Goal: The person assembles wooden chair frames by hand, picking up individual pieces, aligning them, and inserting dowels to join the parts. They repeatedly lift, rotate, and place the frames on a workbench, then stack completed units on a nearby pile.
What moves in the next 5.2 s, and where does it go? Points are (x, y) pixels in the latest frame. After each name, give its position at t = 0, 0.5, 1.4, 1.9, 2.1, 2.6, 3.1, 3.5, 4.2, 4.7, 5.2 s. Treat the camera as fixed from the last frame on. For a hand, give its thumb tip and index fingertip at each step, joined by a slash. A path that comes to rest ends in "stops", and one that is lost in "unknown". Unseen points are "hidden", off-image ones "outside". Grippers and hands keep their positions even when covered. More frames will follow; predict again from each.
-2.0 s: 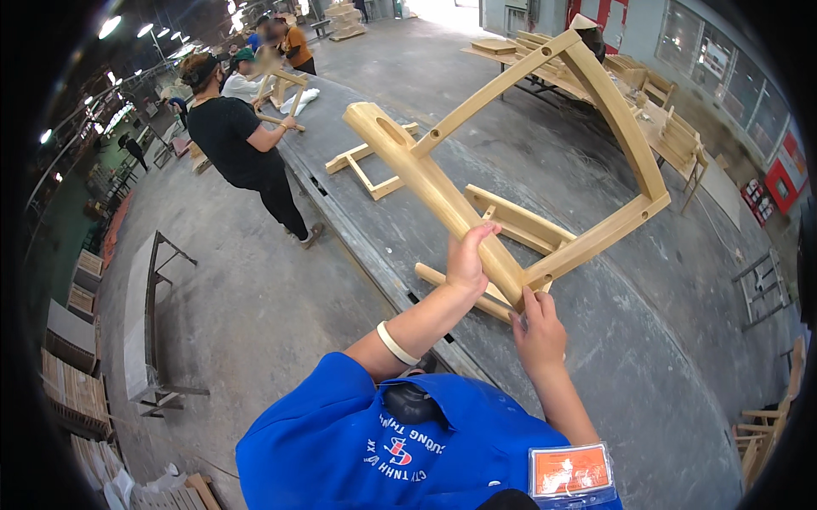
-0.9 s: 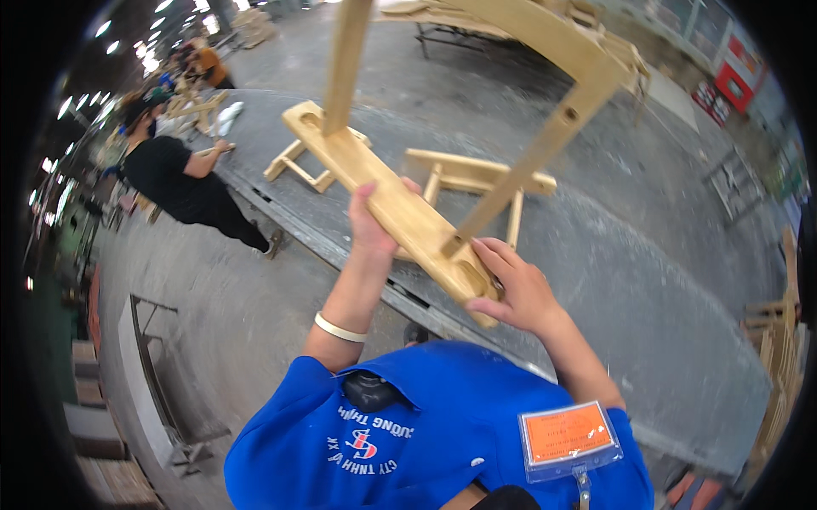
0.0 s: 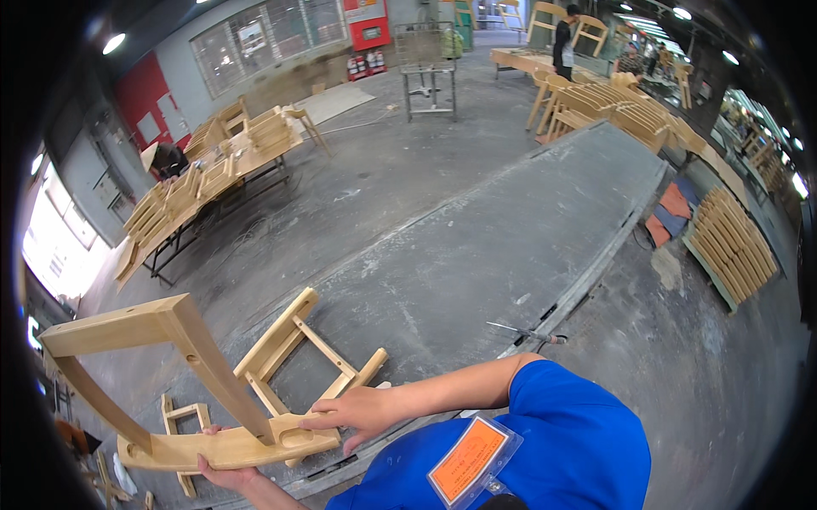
wooden chair side frame with curved slotted rail: (185, 389) (186, 348) (263, 315) (316, 298) (333, 298) (400, 304) (405, 302) (414, 299) (446, 285) (427, 291) (430, 288)
larger wooden chair frame with two long rails: (306, 370) (306, 370) (306, 370) (306, 370) (306, 370) (306, 370) (306, 370) (306, 370) (306, 370) (306, 370) (330, 361)
small folded piece of sandpaper: (332, 415) (359, 395) (361, 398) hidden hidden hidden (471, 403) (468, 350) hidden hidden hidden
left hand: (200, 454)/(203, 432) (201, 426)/(204, 399) (262, 398)/(260, 377) (318, 363)/(302, 352) (345, 352)/(320, 335) (405, 343)/(382, 308) (421, 345)/(387, 309) (429, 342)/(399, 308) (417, 426)/(428, 418) (376, 406)/(365, 388) (362, 406)/(345, 375)
right hand: (352, 454)/(302, 421) (343, 416)/(323, 361) (368, 428)/(347, 385) (382, 412)/(375, 386) (399, 415)/(388, 393) (428, 409)/(412, 394) (443, 404)/(423, 388) (455, 373)/(451, 347) (452, 294)/(460, 285) (447, 287)/(454, 280) (449, 279)/(456, 270)

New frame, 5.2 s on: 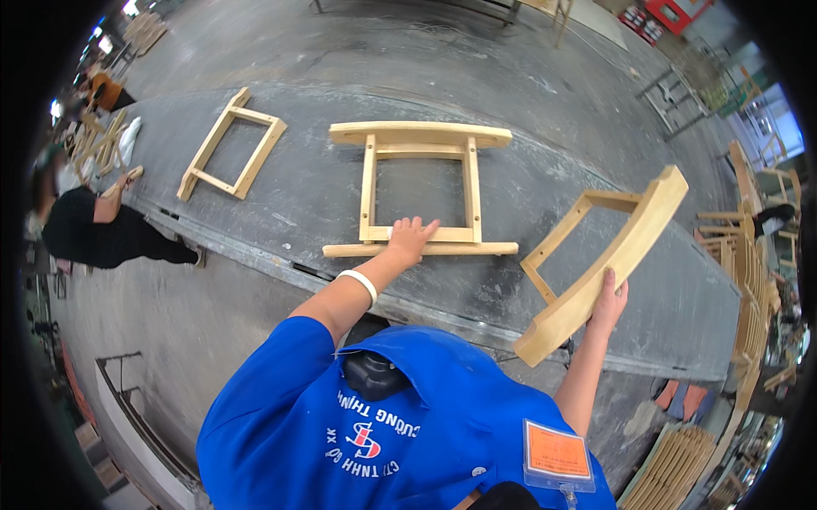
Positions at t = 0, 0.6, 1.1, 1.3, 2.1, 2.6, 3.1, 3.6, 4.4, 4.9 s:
wooden chair side frame with curved slotted rail: (600, 261) (594, 251) (592, 246) (587, 244) (521, 216) (510, 233) (506, 242) (491, 223) stops
larger wooden chair frame with two long rails: (420, 189) (415, 191) (379, 182) (355, 176) (336, 171) (338, 170) (332, 170) (326, 170) (324, 161) (324, 161)
wooden chair side frame with curved slotted rail: (232, 149) (232, 149) (232, 149) (232, 149) (232, 149) (232, 149) (232, 149) (232, 149) (235, 152) (205, 136)
small folded piece of sandpaper: hidden hidden hidden hidden hidden hidden hidden (422, 264) (377, 287) (361, 267)
left hand: (418, 258)/(436, 221) (428, 261)/(436, 235) (377, 248)/(385, 222) (345, 238)/(355, 213) (332, 232)/(339, 199) (330, 271)/(328, 239) unknown
right hand: (609, 268)/(612, 265) (605, 265)/(611, 259) (601, 265)/(609, 258) (596, 266)/(602, 257) (537, 272)/(547, 260) (517, 279)/(520, 266) (487, 261)/(491, 248) (405, 259)/(406, 262) (359, 277)/(364, 283) (344, 269)/(351, 273)

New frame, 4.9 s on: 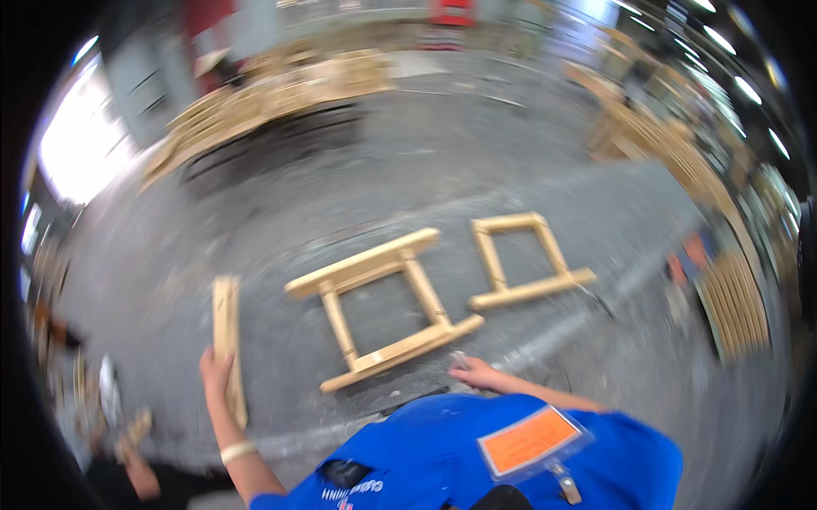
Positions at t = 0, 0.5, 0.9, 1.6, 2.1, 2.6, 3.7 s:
wooden chair side frame with curved slotted rail: (229, 347) (224, 347) (221, 365) (229, 369) (231, 388) (227, 422) (225, 472)
small folded piece of sandpaper: (460, 362) (453, 336) (399, 338) (284, 387) (305, 392) (354, 413) (463, 460)
left hand: (232, 353)/(224, 351) (244, 392)/(232, 389) (288, 424)/(271, 425) (318, 412)/(298, 415) (223, 368)/(202, 365) (206, 383)/(190, 378) (201, 390)/(167, 384)
right hand: (450, 373)/(453, 374) (446, 347)/(444, 349) (396, 354)/(393, 350) (282, 420)/(267, 390) (301, 421)/(280, 395) (354, 444)/(312, 429) (453, 474)/(399, 458)

